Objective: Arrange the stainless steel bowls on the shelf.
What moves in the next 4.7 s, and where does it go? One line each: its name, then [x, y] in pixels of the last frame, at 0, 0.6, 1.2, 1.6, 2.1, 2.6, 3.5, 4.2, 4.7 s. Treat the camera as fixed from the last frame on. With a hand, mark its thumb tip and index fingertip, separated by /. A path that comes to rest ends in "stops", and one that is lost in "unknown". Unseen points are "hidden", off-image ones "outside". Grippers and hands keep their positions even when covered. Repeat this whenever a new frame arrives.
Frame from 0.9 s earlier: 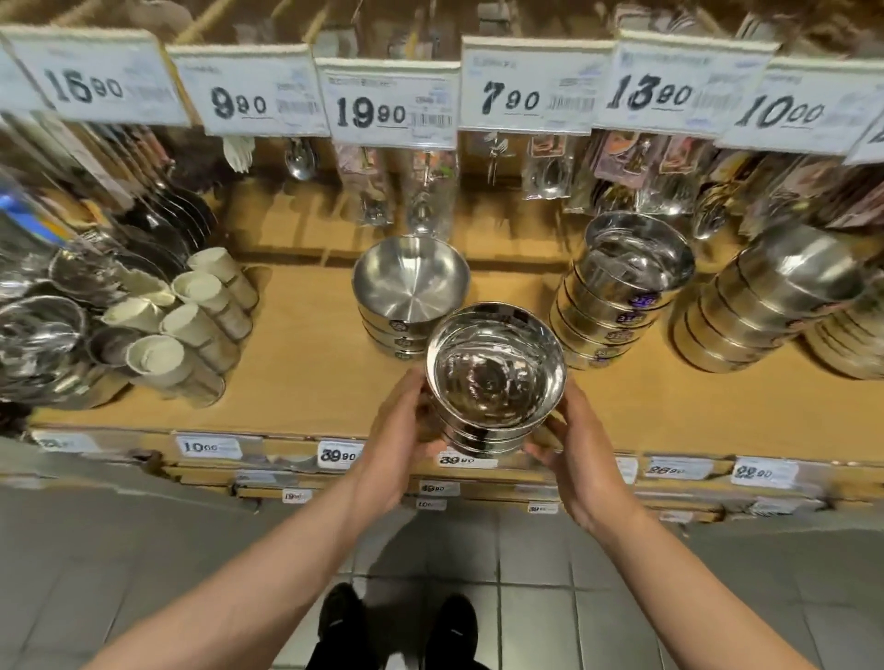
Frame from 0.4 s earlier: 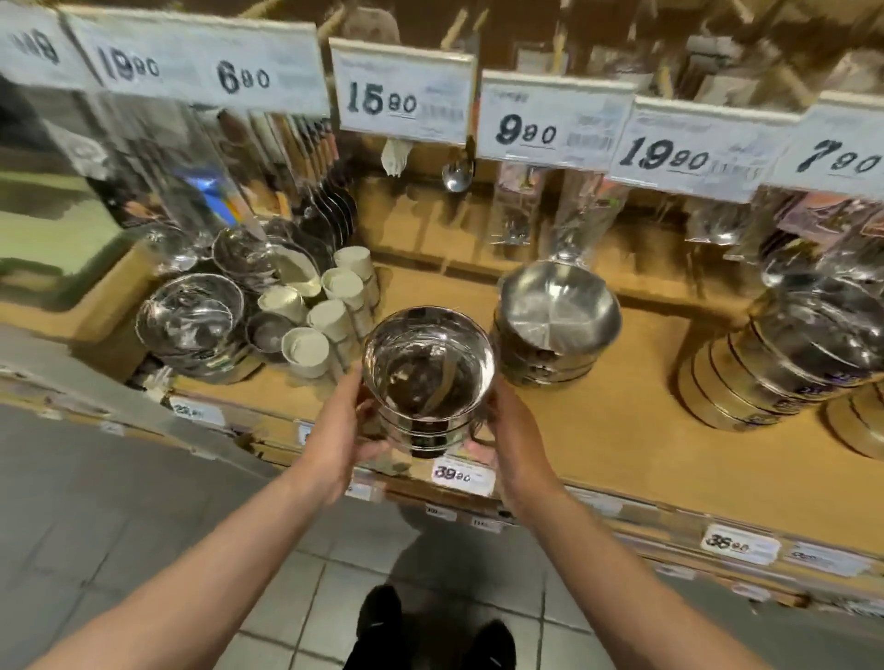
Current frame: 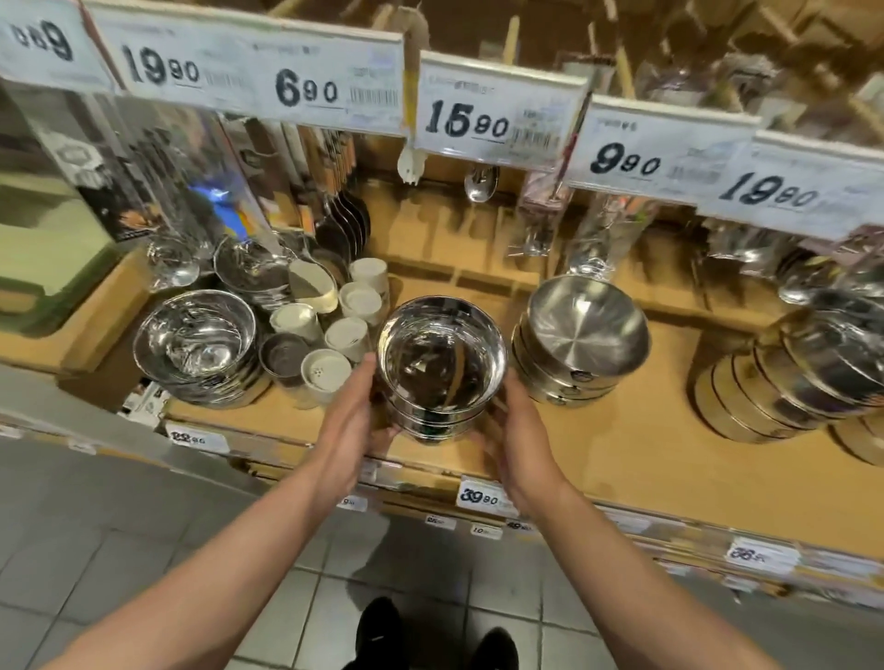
stack of three brushed steel bowls: [581, 338] [581, 338] [587, 338] [607, 344] [605, 346] [608, 347] [612, 348] stops
left hand: [376, 353]/[408, 353] [516, 472]/[527, 464] [549, 392]/[540, 330] [560, 380]/[560, 343] [554, 368]/[552, 335] [555, 372]/[555, 334] [558, 365]/[550, 326] [501, 459]/[502, 432] [567, 379]/[561, 350]
right hand: [500, 366]/[468, 358] [636, 453]/[629, 437] [619, 387]/[616, 353] [644, 382]/[634, 353] [653, 375]/[648, 345] [655, 369]/[646, 334] [663, 364]/[658, 323] [662, 432]/[657, 403] [692, 377]/[684, 353]

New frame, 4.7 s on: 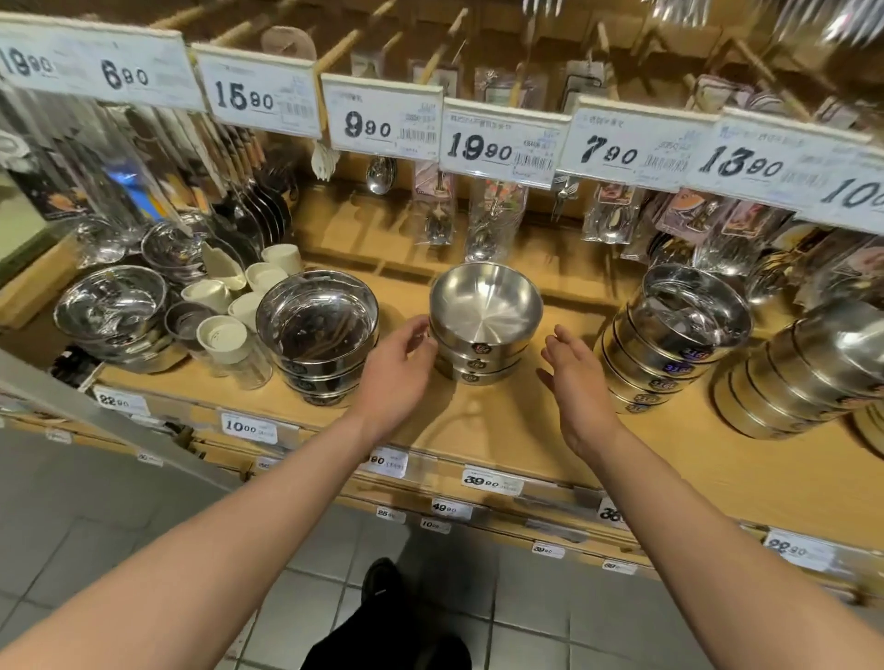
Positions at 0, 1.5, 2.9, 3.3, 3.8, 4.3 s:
stack of mirror-polished steel bowls: [319, 333] [319, 333] [319, 333] [330, 299] [333, 277] [329, 274]
left hand: [426, 340]/[429, 317] [429, 301]/[457, 302] [272, 386]/[271, 348] [302, 353]/[300, 305] [310, 334]/[301, 303] [311, 329]/[306, 299]
right hand: [550, 343]/[556, 326] [539, 315]/[525, 303] [391, 378]/[389, 366] [365, 341]/[377, 323] [358, 311]/[371, 297] [359, 316]/[367, 298]

